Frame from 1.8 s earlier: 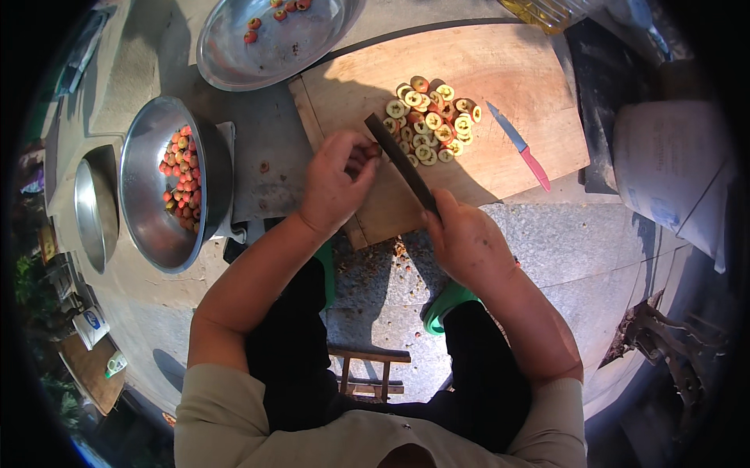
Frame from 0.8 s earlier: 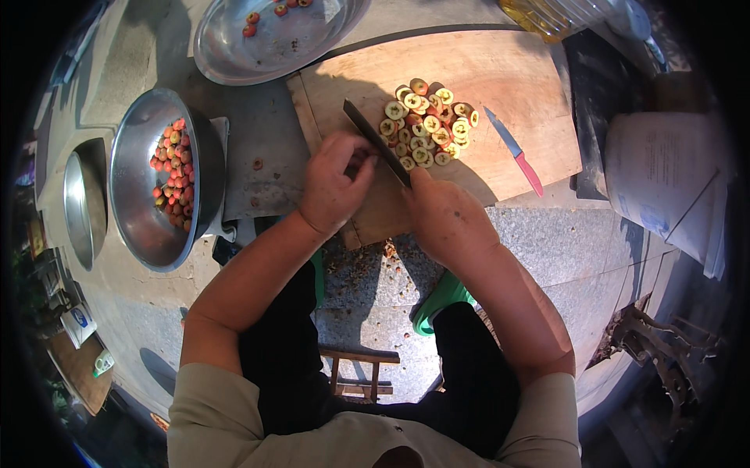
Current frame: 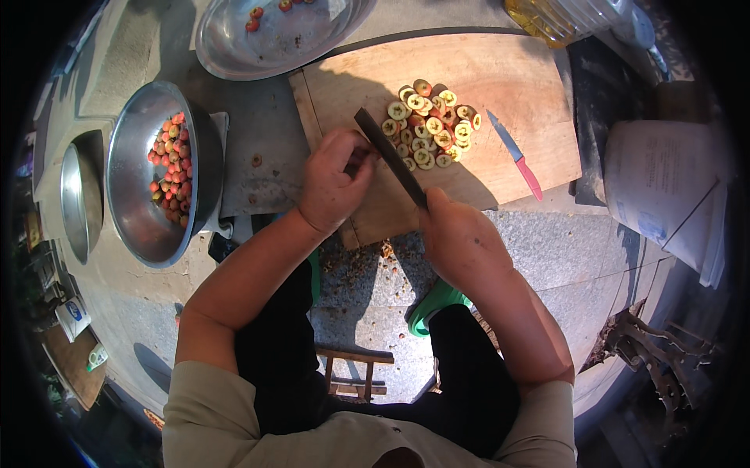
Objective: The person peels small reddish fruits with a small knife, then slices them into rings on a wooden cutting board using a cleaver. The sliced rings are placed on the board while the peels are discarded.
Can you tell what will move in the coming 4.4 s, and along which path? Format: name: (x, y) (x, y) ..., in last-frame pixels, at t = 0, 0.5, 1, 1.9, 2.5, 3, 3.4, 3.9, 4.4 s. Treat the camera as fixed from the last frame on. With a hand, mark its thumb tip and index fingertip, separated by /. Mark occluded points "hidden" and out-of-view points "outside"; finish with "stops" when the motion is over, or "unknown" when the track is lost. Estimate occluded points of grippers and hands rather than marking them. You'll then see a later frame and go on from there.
dark-bladed cleaver: (391, 157) (394, 155) (388, 156) (380, 163) (379, 171) (395, 161) (399, 159) (393, 157) (384, 137)
small reddish fruit: outside outside outside outside (333, 40) (360, 99) (369, 146) stops
left hand: (372, 157)/(369, 150) (369, 156)/(366, 150) (369, 158)/(366, 153) (291, 9)/(290, 2) (315, 2)/outside (360, 108)/(349, 90) (363, 157)/(363, 146) stops
right hand: (421, 213)/(433, 211) (422, 212)/(435, 208) (417, 213)/(430, 212) (410, 217)/(420, 207) (414, 224)/(422, 211) (419, 213)/(429, 209) (426, 216)/(437, 212) (423, 211)/(435, 208) (412, 186)/(423, 186)

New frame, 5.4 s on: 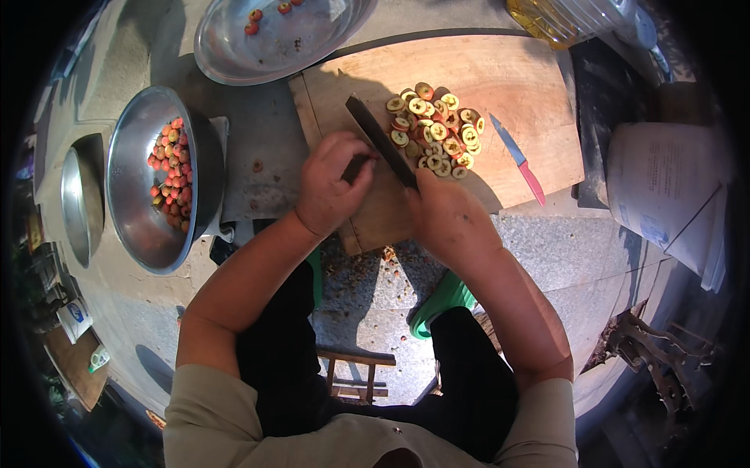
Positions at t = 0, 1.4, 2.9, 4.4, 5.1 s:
dark-bladed cleaver: (382, 142) (412, 146) (408, 165) (386, 141) (385, 151)
small reddish fruit: (367, 157) (380, 149) hidden hidden hidden
small reddish fruit: outside outside (381, 151) (378, 157) (377, 157)
left hand: (367, 163)/(369, 153) (350, 94)/(347, 75) (375, 158)/(375, 147) stops
right hand: (410, 194)/(421, 192) (435, 203)/(440, 186) (436, 220)/(442, 211) (418, 192)/(429, 192) (418, 202)/(432, 203)

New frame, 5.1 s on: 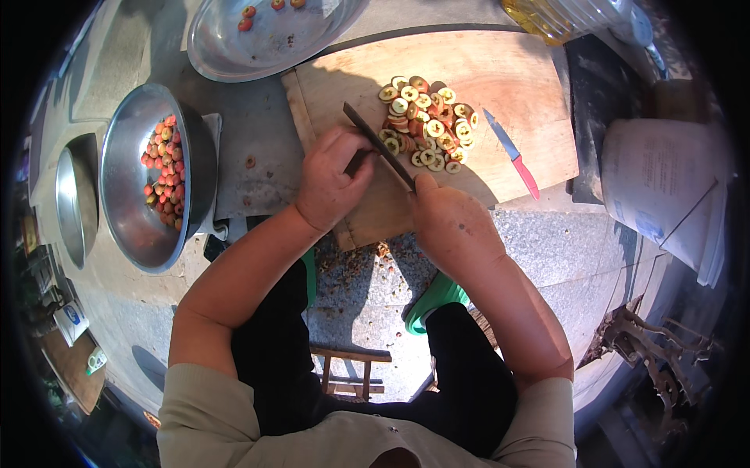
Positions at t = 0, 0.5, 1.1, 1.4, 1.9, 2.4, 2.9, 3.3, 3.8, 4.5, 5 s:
dark-bladed cleaver: (379, 146) (394, 159) (368, 137) (367, 130) (389, 149) (388, 160) (399, 152) (398, 155) (381, 140) (389, 151) (391, 152)
small reddish fruit: (370, 152) (369, 152) (366, 157) (373, 157) (386, 157) hidden hidden hidden hidden hidden hidden
small reddish fruit: (298, 2) (298, 2) (298, 2) (298, 2) (297, 2) outside (371, 146) (372, 147) (369, 150) stops
left hand: (368, 155)/(370, 147) (368, 155)/(370, 146) (366, 157)/(366, 149) (372, 163)/(373, 154) (300, 7)/outside outside (367, 155)/(368, 145) stops
right hand: (412, 197)/(426, 198) (427, 213)/(438, 211) (401, 190)/(413, 190) (395, 179)/(409, 181) (423, 206)/(432, 195) (417, 213)/(427, 202) (426, 205)/(436, 207) (425, 214)/(439, 214) (410, 193)/(423, 192) (421, 207)/(433, 207) (423, 209)/(435, 209)

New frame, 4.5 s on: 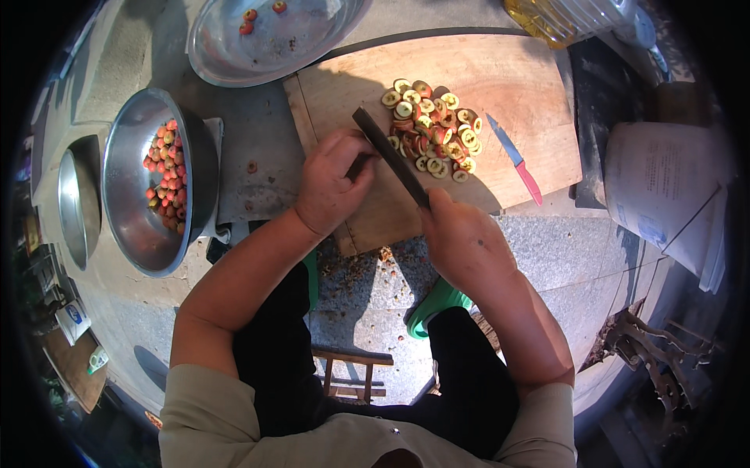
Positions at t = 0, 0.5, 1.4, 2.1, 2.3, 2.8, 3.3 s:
dark-bladed cleaver: (391, 157) (394, 158) (404, 149) (374, 180) (398, 162) (404, 160) (397, 160)
small reddish fruit: (368, 156) (368, 156) (388, 151) (388, 151) hidden hidden hidden
small reddish fruit: (246, 28) (246, 28) (246, 28) (245, 24) (263, 4) (380, 159) (377, 162)
left hand: (369, 160)/(372, 152) (368, 160)/(370, 151) (350, 100)/(348, 85) (250, 26)/(248, 23) (270, 1)/(265, 1) (372, 168)/(374, 158) (374, 170)/(377, 161)
right hand: (424, 213)/(436, 213) (425, 215)/(438, 215) (428, 207)/(434, 197) (409, 232)/(416, 218) (425, 215)/(434, 207) (428, 214)/(441, 215) (425, 218)/(436, 213)

